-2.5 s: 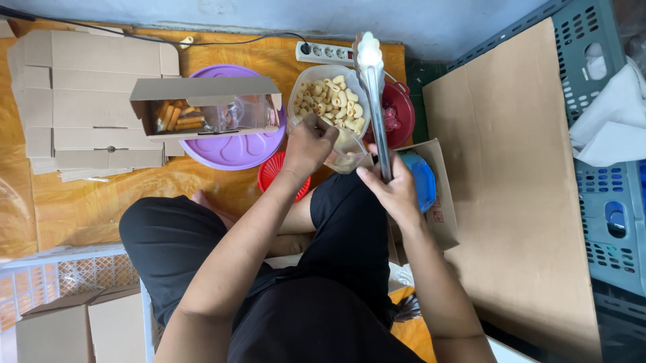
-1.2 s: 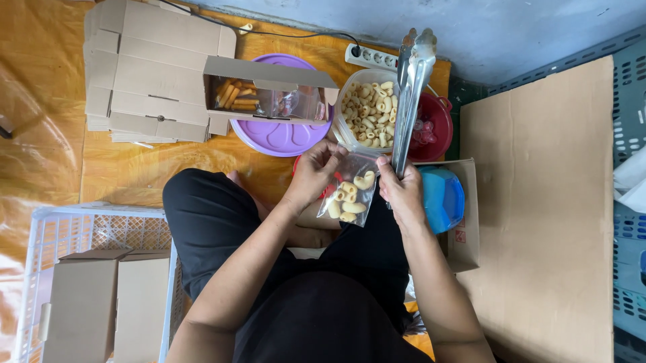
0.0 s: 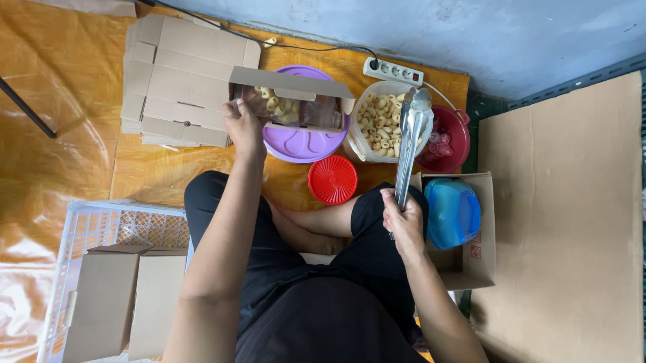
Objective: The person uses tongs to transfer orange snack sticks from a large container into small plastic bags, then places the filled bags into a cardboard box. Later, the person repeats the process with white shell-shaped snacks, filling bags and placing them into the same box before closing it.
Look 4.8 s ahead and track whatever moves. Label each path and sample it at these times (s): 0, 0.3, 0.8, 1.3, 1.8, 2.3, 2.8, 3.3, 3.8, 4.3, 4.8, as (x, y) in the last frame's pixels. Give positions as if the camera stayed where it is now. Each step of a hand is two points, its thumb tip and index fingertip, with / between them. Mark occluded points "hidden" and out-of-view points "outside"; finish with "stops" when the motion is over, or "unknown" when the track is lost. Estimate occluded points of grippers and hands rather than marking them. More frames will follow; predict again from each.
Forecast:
metal tongs: (409, 153) (404, 159) (407, 160) (394, 161) (396, 173) (388, 174) (387, 174) (395, 162) (412, 149) (476, 155) (466, 186)
left hand: (239, 100)/(243, 102) (249, 104)/(236, 97) (268, 123)/(268, 115) (301, 149)/(304, 140) (311, 145)/(315, 127) (308, 136)/(307, 120) (309, 137)/(314, 124) (229, 101)/(218, 74) (225, 149)/(219, 139) (237, 163)/(239, 159) (245, 167)/(246, 164)
right hand: (384, 191)/(380, 193) (383, 196)/(381, 197) (386, 195)/(383, 195) (376, 193)/(375, 196) (380, 206)/(377, 208) (373, 207)/(372, 209) (374, 207)/(372, 209) (378, 194)/(376, 197) (405, 175)/(411, 175) (451, 180)/(463, 188) (442, 211)/(462, 218)

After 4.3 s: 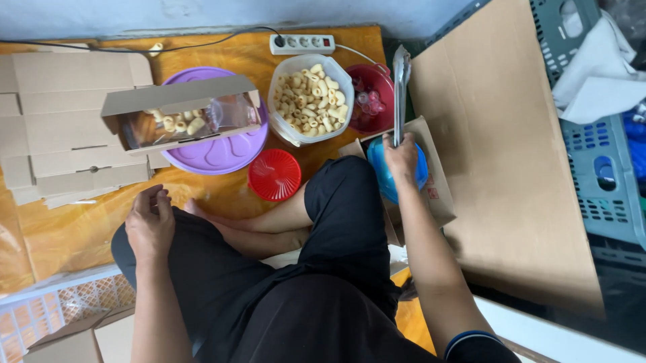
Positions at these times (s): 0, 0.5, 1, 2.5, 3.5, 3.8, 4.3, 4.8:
metal tongs: (400, 103) (401, 135) (412, 119) (311, 61) (322, 74) (322, 87) stops
blue hexagonal plastic lid: (397, 167) (398, 164) (404, 138) (306, 98) stops
left hand: (159, 194)/(159, 189) (172, 194)/(173, 190) (168, 191)/(170, 187) (155, 207)/(156, 205) (139, 188)/(126, 176) (127, 156)/(78, 119) (139, 155)/(130, 125) (180, 152)/(142, 130)
right hand: (386, 135)/(399, 138) (388, 167)/(408, 166) (396, 157)/(418, 153) (306, 108)/(325, 105) (328, 102)/(351, 96) (289, 101)/(286, 79) (266, 116)/(253, 104) (261, 130)/(255, 115)

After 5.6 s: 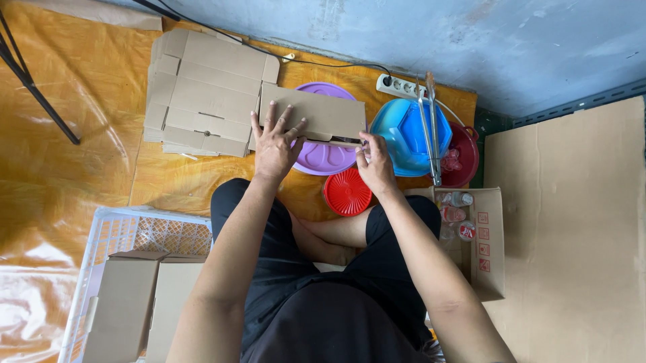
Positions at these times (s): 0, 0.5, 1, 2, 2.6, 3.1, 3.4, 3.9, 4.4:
brown cardboard snack box: (312, 115) (312, 115) (313, 116) (303, 108) (226, 194) (200, 223) (189, 232) (141, 310) (143, 325)
left hand: (305, 139)/(307, 123) (303, 137)/(306, 125) (303, 140)/(307, 129) (291, 148)/(265, 136) (232, 209)/(197, 201) (190, 242)/(167, 221) (174, 252)/(156, 229) (136, 320)/(119, 297) (134, 333)/(127, 318)
right hand: (357, 149)/(360, 133) (336, 147)/(337, 135) (329, 146)/(325, 140) (327, 147)/(336, 95) (263, 242)/(266, 178) (210, 248)/(224, 203) (208, 260)/(219, 216) (268, 230)/(264, 204) (231, 263)/(222, 238)

